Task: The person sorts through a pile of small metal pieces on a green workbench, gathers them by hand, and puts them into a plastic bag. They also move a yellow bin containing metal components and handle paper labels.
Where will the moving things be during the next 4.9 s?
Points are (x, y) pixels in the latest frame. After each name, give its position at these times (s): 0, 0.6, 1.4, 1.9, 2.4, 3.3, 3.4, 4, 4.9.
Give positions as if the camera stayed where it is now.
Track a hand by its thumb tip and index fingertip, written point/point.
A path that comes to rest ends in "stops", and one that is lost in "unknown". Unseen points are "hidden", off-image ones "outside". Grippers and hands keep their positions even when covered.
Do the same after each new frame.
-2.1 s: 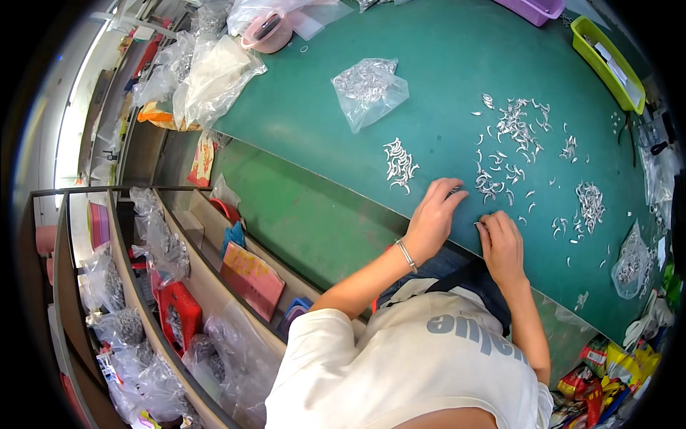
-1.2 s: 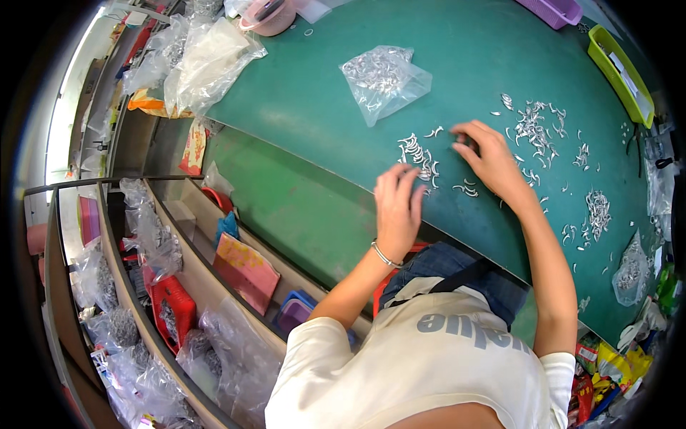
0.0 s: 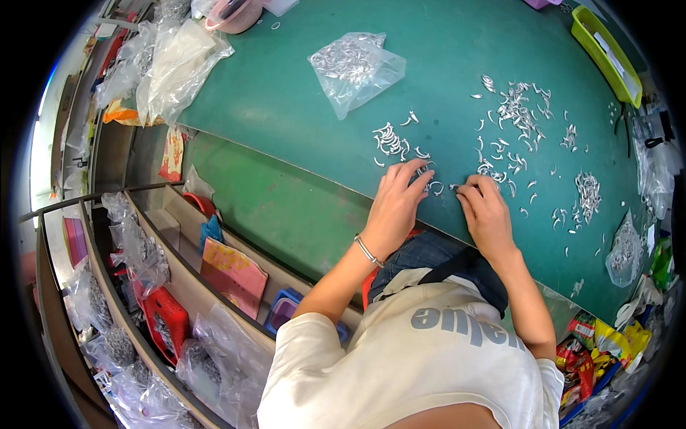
small bunch of curved metal pieces: hidden hidden hidden (460, 184) (458, 186) (481, 207) (482, 207) (497, 220) (491, 215)
left hand: (421, 195)/(431, 173) (445, 193)/(452, 178) (446, 202)/(446, 190) (426, 186)/(425, 180) (421, 188)/(421, 181) (470, 213)/(473, 202) (475, 213)/(478, 203) (477, 224)/(502, 202) (436, 186)/(435, 179)
right hand: (461, 199)/(462, 187) (511, 154)/(511, 147) (462, 186)/(452, 163) (476, 181)/(479, 174) (459, 177)/(464, 173) (484, 215)/(487, 205) (490, 212)/(493, 201) (520, 186)/(526, 183) (494, 179)/(498, 173)

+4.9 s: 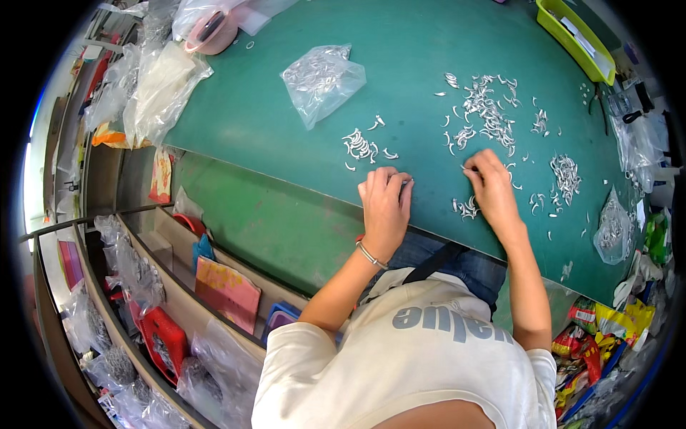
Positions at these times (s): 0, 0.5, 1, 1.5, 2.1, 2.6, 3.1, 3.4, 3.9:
left hand: (408, 185)/(407, 178) (413, 192)/(415, 184) (401, 187)/(403, 173) (408, 196)/(402, 168) (404, 190)/(403, 180) (390, 187)/(389, 178) (379, 183)/(376, 173) (376, 183)/(362, 166) (371, 176)/(350, 154)
right hand: (466, 173)/(469, 166) (478, 163)/(478, 156) (437, 186)/(435, 164) (417, 186)/(412, 169) (408, 159)/(405, 147) (387, 159)/(390, 146) (405, 170)/(405, 159) (391, 132)/(387, 119) (405, 174)/(403, 154)

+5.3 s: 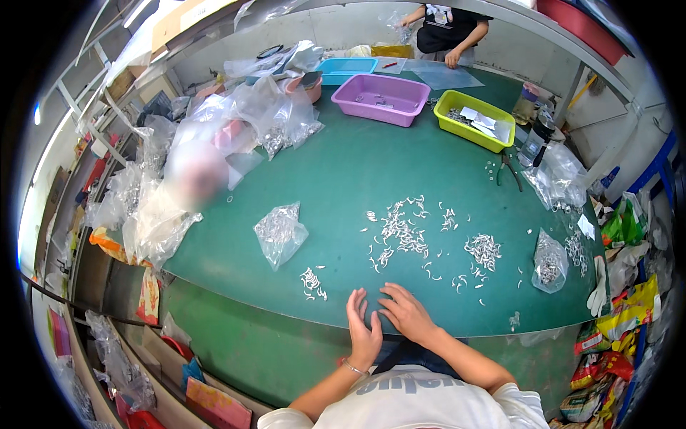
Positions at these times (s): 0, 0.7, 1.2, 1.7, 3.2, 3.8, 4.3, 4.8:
small bunch of curved metal pieces: (397, 308) (397, 308) (397, 308) (397, 308) (397, 308) (397, 308) (483, 323) (480, 324)
left hand: (374, 314)/(353, 291) (364, 308)/(350, 287) (362, 307)/(348, 286) (361, 306)/(348, 286) (492, 301)/(494, 297) (465, 279)/(477, 282) (455, 271)/(466, 269) (451, 271)/(460, 265)
right hand: (383, 313)/(381, 300) (387, 310)/(393, 301) (418, 309)/(426, 306) (469, 311)/(478, 310) (506, 283)/(508, 280) (478, 292)/(478, 284) (478, 318)/(491, 296) (466, 330)/(478, 307)

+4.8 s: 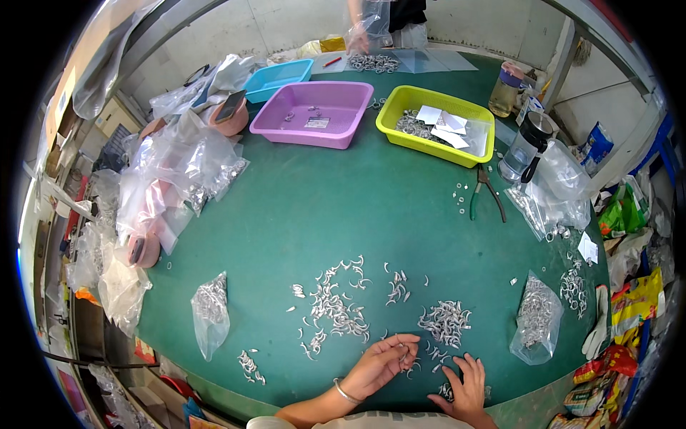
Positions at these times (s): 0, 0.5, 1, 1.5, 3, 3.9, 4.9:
yellow plastic basket: (436, 127) (436, 127) (436, 127) (436, 127) (436, 127) (436, 127) (417, 153)
printed paper slips: (450, 137) (450, 137) (450, 137) (450, 137) hidden hidden (434, 160)
small bunch of curved metal pieces: (447, 391) (459, 381) (471, 371) (483, 360) (496, 367) stops
left hand: (404, 349)/(418, 338) (405, 348)/(418, 339) (406, 347)/(418, 338) (406, 346)/(419, 337) (384, 317)/(390, 298) (412, 148)/(402, 161) (398, 187)/(401, 195)
right hand: (430, 397)/(445, 373) (441, 392)/(454, 372) (469, 370)/(473, 357) (475, 365)/(478, 362) (489, 378)/(511, 361) (503, 323)/(515, 325) (450, 178)/(447, 163)

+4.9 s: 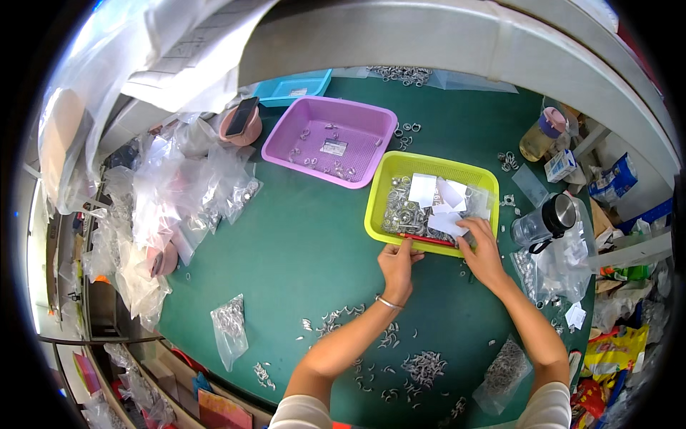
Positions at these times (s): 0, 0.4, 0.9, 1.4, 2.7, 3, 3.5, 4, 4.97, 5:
yellow plastic basket: (433, 204) (421, 219) stops
white paper labels: (423, 190) (423, 190) (423, 190) (448, 173) (443, 245) (443, 245) (443, 245) (443, 245) (443, 229) (440, 233)
printed paper slips: (447, 222) (431, 231) (429, 231) (455, 192) (429, 244) stops
left hand: (408, 237)/(410, 244) (365, 248)/(357, 250) (316, 221)/(302, 217) stops
right hand: (459, 240)/(460, 225) (439, 243)/(440, 221) (424, 242)/(421, 217) (475, 203)/(474, 195) (431, 218)/(425, 206) (436, 235)/(428, 227) (435, 218)/(434, 204) (426, 234)/(420, 214) (445, 226)/(443, 204) (442, 230)/(441, 207)

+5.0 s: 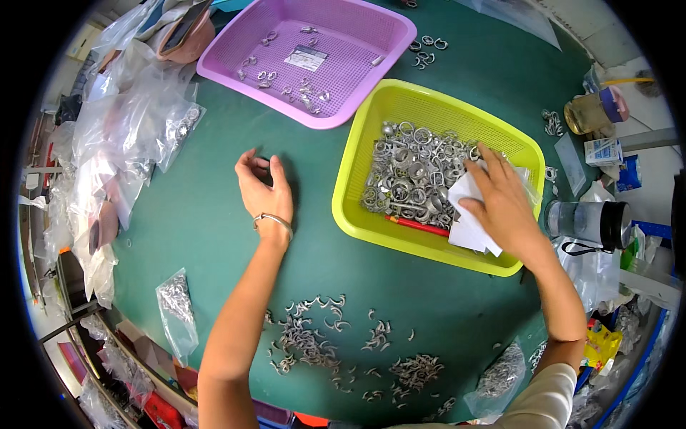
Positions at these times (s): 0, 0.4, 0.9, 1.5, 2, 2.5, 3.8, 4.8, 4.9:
white paper labels: (467, 204) (482, 213) (482, 213) (482, 213) (482, 213) (442, 210) (389, 144) stops
printed paper slips: (467, 236) (467, 236) (467, 236) (467, 236) (467, 236) (467, 236) (467, 236) (454, 184) (457, 188)
small clear plastic bag: (525, 184) (517, 181) (509, 189) (509, 189) (502, 179) (461, 209) (465, 154) (448, 145) (448, 145)
right hand: (467, 196)/(469, 163) (460, 205)/(459, 180) (410, 234)/(397, 200) (422, 240)/(420, 188) (486, 203)/(492, 166) (447, 240)/(460, 188) (504, 159)/(491, 139) (464, 139)/(465, 150) (467, 145)/(473, 156)

